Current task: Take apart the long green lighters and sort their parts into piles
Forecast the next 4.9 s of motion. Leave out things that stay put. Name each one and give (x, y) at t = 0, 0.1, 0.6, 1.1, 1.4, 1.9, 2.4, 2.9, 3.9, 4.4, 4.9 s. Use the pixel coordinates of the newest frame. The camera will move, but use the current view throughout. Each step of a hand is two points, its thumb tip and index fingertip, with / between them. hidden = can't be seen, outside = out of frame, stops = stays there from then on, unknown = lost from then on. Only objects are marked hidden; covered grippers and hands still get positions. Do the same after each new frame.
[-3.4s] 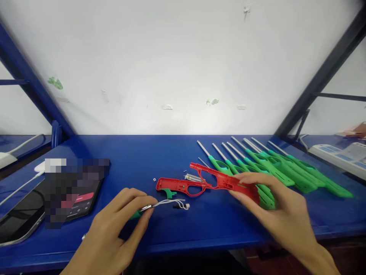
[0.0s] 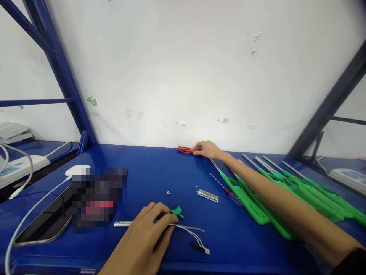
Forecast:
metal nozzle tube with wires: (157, 223) (156, 223) (156, 223) (157, 222) (165, 213) (163, 225) (157, 146) (161, 147) (164, 147) (166, 147) (162, 149)
clear fuel tank: (208, 196) (208, 196) (208, 196) (208, 196) (206, 198) (202, 196) (198, 195) (195, 193) stops
long green lighter: (247, 200) (247, 200) (247, 200) (247, 200) (247, 200) (247, 200) (247, 200) (247, 200) (245, 198) (242, 196) (223, 196)
left hand: (168, 223)/(181, 221) (168, 223)/(180, 222) (167, 223)/(178, 223) (169, 220)/(180, 220) (172, 211)/(183, 213) (168, 226)/(184, 225) (169, 149)/(168, 147) (172, 149)/(173, 144) unknown

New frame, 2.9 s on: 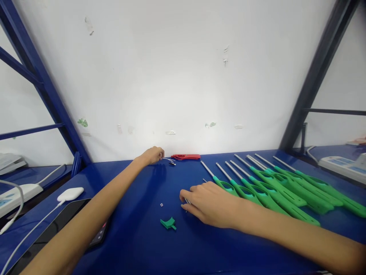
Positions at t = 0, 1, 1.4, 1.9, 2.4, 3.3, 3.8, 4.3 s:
clear fuel tank: (188, 202) (189, 202) (189, 202) (189, 202) (176, 199) (174, 197) stops
small purple-handled screwdriver: (220, 196) (220, 196) (220, 196) (220, 196) (220, 196) (220, 196) (236, 195) (259, 194)
long green lighter: (228, 188) (237, 200) (233, 199) (214, 201) (222, 192) (176, 229) (194, 236) (190, 241)
right hand: (184, 205)/(186, 202) (230, 188)/(239, 191) (226, 193)/(237, 193) (210, 202)/(219, 202) (223, 196)/(226, 191) (206, 199)/(200, 194) unknown

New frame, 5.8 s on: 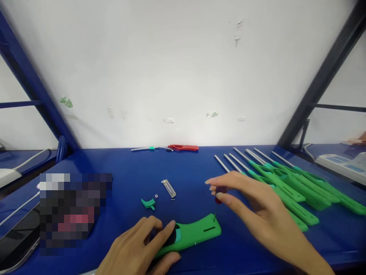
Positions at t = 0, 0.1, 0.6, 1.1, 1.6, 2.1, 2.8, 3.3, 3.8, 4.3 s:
small purple-handled screwdriver: (218, 199) (222, 196) (225, 204) (227, 202) (230, 206) (228, 202) (229, 205) (227, 205) (227, 200) (230, 207)
right hand: (219, 194)/(207, 187) (216, 195)/(214, 189) (225, 193)/(220, 191) (227, 185)/(214, 177) (224, 193)/(219, 188) (228, 191)/(218, 182) (225, 199)/(224, 195) (229, 193)/(218, 186) (218, 202)/(215, 191) (226, 200)/(216, 187)

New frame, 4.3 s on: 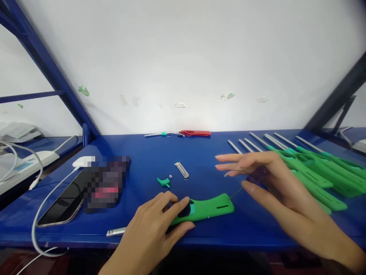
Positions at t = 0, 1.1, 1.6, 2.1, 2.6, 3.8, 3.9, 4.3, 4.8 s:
small purple-handled screwdriver: (249, 182) (241, 176) (247, 188) (242, 189) (241, 181) hidden hidden (223, 167) (223, 167)
long green lighter: (198, 209) (199, 208) (200, 207) (199, 209) (200, 210) (198, 214) (196, 215) (202, 207) (220, 223)
tiny screw: hidden hidden (228, 195) (226, 195) (226, 191) (174, 179) stops
left hand: (193, 221)/(191, 200) (192, 218)/(190, 199) (192, 218)/(190, 198) (191, 219)/(191, 200) (193, 222)/(193, 202) (173, 227)/(185, 199) (172, 227)/(181, 205) (176, 216)/(182, 197) (179, 232)/(193, 216)
right hand: (242, 179)/(232, 166) (238, 178)/(230, 167) (232, 193)/(227, 192) (227, 188)/(230, 198) (225, 183)/(228, 192) (206, 160)/(199, 157) (211, 161)/(205, 160) (210, 181)/(205, 182) (223, 238)/(239, 239)

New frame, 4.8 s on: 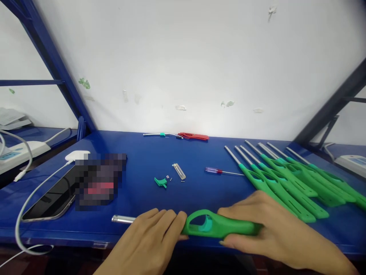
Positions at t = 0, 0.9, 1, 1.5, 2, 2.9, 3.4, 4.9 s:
long green lighter: (214, 225) (211, 213) (211, 214) (208, 218) (206, 217) (206, 215) (212, 213) (207, 212)
green lighter shell half: hidden hidden hidden hidden hidden (210, 206) (227, 191) (228, 188)
green plastic trigger: hidden hidden hidden hidden hidden (204, 211) (204, 211) (171, 187)
left hand: (174, 233)/(188, 218) (175, 214)/(182, 216) (176, 215)/(182, 218) (178, 222)/(179, 231) (178, 215)/(185, 205) (177, 214)/(182, 216) (173, 210)/(184, 206) (169, 190)/(175, 183)
right hand: (216, 240)/(231, 242) (215, 219)/(211, 208) (215, 222)/(211, 211) (196, 230)/(193, 219) (197, 219)/(193, 211) (204, 210)/(199, 201) (216, 195)/(210, 187) (226, 210)/(215, 207)

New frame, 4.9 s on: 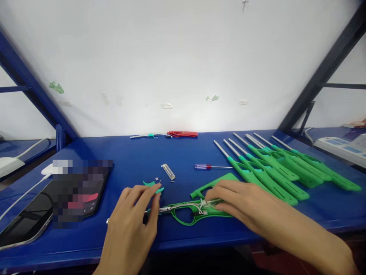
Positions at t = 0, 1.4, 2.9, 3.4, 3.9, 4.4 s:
clear fuel tank: (213, 203) (193, 204) (184, 182) stops
metal nozzle tube with wires: (160, 210) (150, 213) (150, 214) (148, 218) (148, 217) (140, 134)
left hand: (157, 194)/(163, 186) (178, 209)/(189, 206) (154, 216)/(164, 208) (150, 223)/(167, 207) (159, 212)/(164, 219) (151, 135)/(149, 136)
right hand: (216, 206)/(204, 204) (205, 207)/(192, 209) (214, 216)/(210, 209) (212, 218)/(206, 203) stops

